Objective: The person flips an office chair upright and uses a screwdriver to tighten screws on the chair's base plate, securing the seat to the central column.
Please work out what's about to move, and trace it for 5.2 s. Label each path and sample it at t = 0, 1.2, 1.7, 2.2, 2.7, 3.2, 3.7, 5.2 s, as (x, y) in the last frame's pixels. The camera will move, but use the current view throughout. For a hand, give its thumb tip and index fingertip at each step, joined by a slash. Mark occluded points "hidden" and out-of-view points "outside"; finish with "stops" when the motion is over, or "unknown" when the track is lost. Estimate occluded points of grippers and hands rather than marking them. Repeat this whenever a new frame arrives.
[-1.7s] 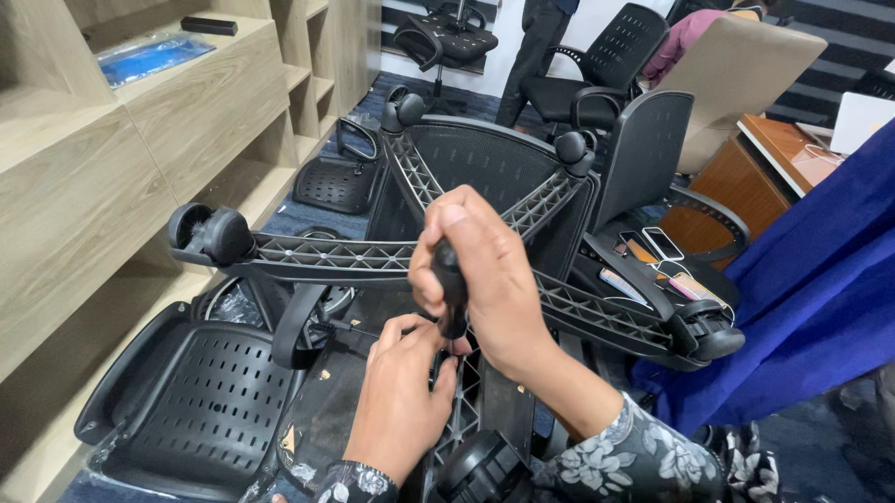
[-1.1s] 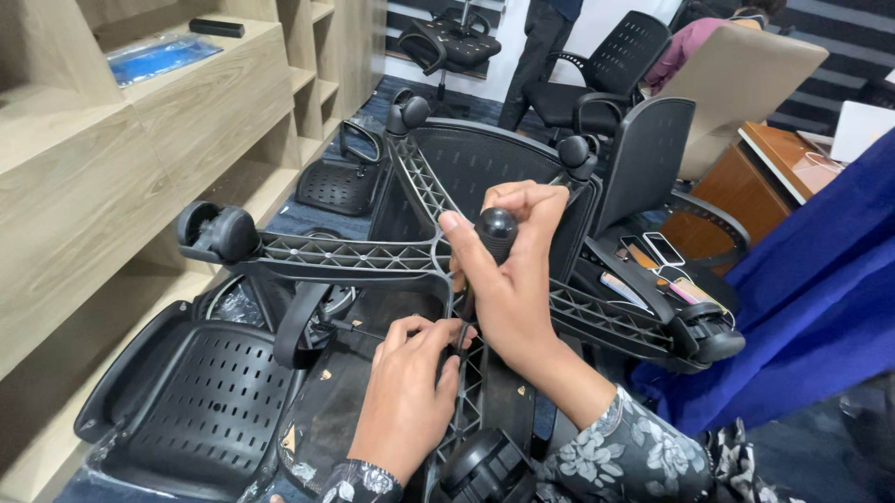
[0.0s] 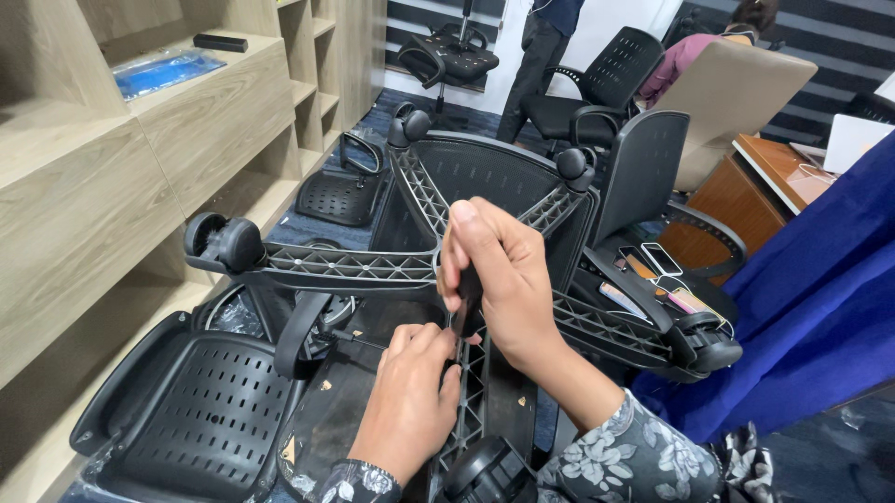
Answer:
black-handled screwdriver: (467, 296) (478, 275) (469, 290) (483, 275) (500, 276) (475, 279) (474, 282) (464, 288)
right hand: (468, 212)/(467, 265) (482, 227)/(474, 213) (485, 234)/(462, 225) (498, 233)/(483, 211) (484, 243)/(504, 231) (471, 248)/(472, 225) (484, 234)/(484, 218) (455, 241)/(459, 225)

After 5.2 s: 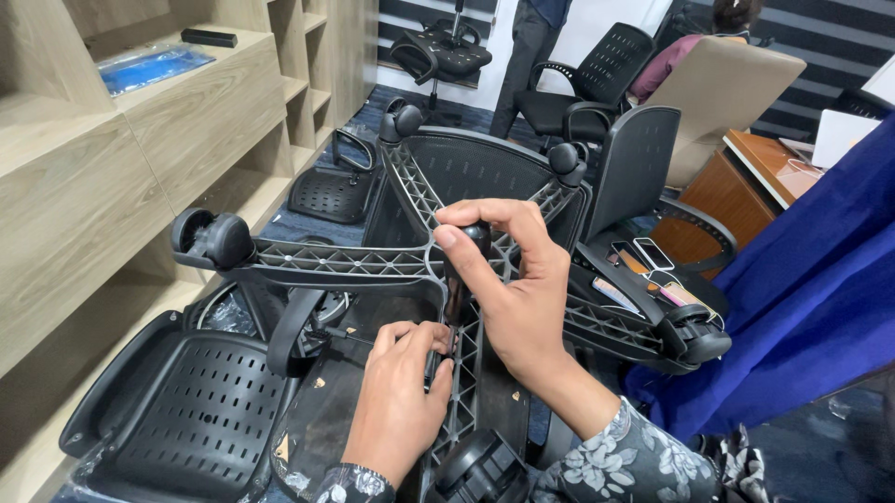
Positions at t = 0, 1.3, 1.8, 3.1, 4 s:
black-handled screwdriver: (459, 284) (464, 288) (477, 275) (464, 276) (539, 263)
left hand: (448, 367)/(446, 339) (449, 367)/(446, 348) (447, 367)/(447, 336) (449, 360)/(446, 322) (500, 358)/(475, 311)
right hand: (450, 236)/(454, 220) (456, 246)/(482, 232) (506, 217)/(497, 203) (492, 237)/(464, 210) (526, 239)/(558, 201)

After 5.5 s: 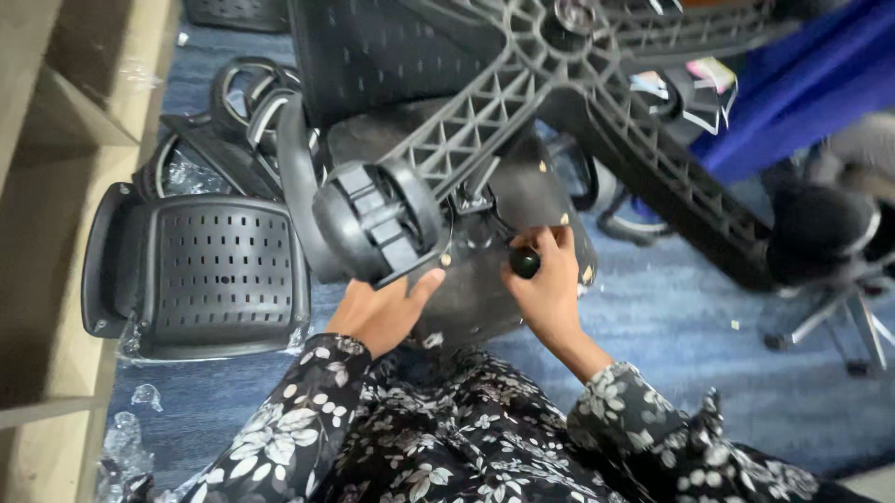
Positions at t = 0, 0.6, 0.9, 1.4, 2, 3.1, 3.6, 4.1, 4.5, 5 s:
black-handled screwdriver: (520, 256) (539, 250) (543, 251) (594, 198) (582, 207) (577, 234) (584, 198) (534, 182) (576, 177) (547, 224)
black office chair with worn seat underside: (454, 189) (462, 167) (463, 158) (485, 172) (477, 162) (465, 171) (465, 175) (459, 181) (466, 178) (470, 174)
left hand: (438, 276)/(435, 255) (388, 280)/(343, 260) (357, 238)/(312, 260) (374, 249)/(327, 246) (352, 206)/(360, 209) (337, 215)/(347, 227) (342, 218)/(320, 237) (465, 222)/(441, 174) (478, 241)/(449, 191) (474, 238)/(458, 190)
right hand: (508, 267)/(522, 246) (548, 266)/(565, 257) (552, 277)/(560, 257) (590, 221)/(601, 204) (577, 233)/(585, 226) (572, 258)/(583, 261) (579, 222)/(599, 221) (547, 195)/(548, 181) (630, 176)/(596, 183) (597, 169)/(562, 201)

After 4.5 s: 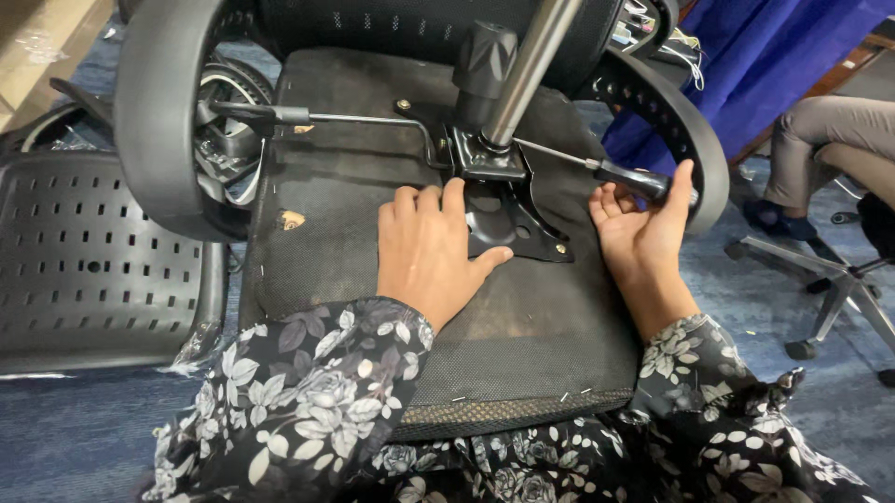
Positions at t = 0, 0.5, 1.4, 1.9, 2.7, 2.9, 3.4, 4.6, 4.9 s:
black-handled screwdriver: (613, 172) (589, 230) (613, 212) (667, 149) (629, 142) (630, 143) (644, 148) (650, 161) (650, 156)
black office chair with worn seat underside: (482, 161) (488, 155) (495, 145) (491, 158) stops
left hand: (503, 254)/(459, 179) (496, 250)/(471, 179) (485, 222)/(478, 170) (555, 236)/(567, 222) (550, 264)/(565, 233) stops
right hand: (692, 162)/(639, 177) (656, 150)/(611, 195) (684, 120)/(635, 167) (767, 84)/(716, 52) (674, 96)/(705, 17) (671, 94)/(718, 7) (703, 99)/(750, 27) (741, 101)/(739, 52) (757, 91)/(755, 40)

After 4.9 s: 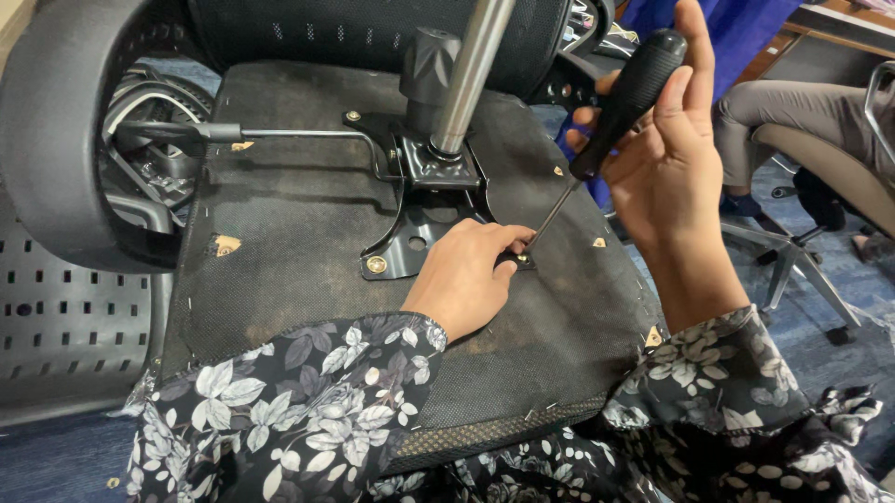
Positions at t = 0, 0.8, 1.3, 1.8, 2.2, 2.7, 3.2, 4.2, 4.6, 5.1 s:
right hand: (693, 75)/(685, 25) (701, 51)/(661, 24) (699, 43)/(673, 6) (691, 37)/(666, 3) (656, 14)/(643, 14) (674, 24)/(644, 9) (662, 43)/outside (685, 58)/(671, 19) (683, 60)/(658, 38) (689, 54)/(669, 23)

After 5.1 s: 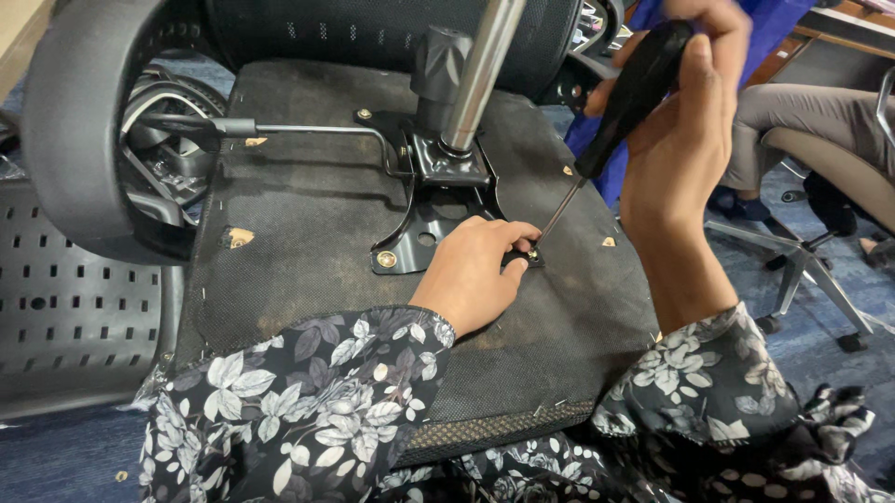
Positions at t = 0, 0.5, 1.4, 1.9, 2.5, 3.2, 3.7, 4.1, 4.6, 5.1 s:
black-handled screwdriver: (607, 140) (602, 137) (591, 132) (599, 138) (596, 140) (628, 143) (631, 133) (616, 133) (593, 125) (603, 128)
left hand: (521, 263)/(534, 235) (521, 263)/(534, 235) (538, 254)/(533, 248) (543, 258)/(536, 248) stops
right hand: (705, 52)/(685, 20) (635, 53)/(661, 9) (656, 27)/(649, 13) (687, 31)/(667, 11) (689, 29)/(659, 27) (742, 31)/(687, 41) (768, 28)/(713, 13) (696, 28)/(685, 6) (687, 23)/(633, 13) (699, 8)/(657, 2)

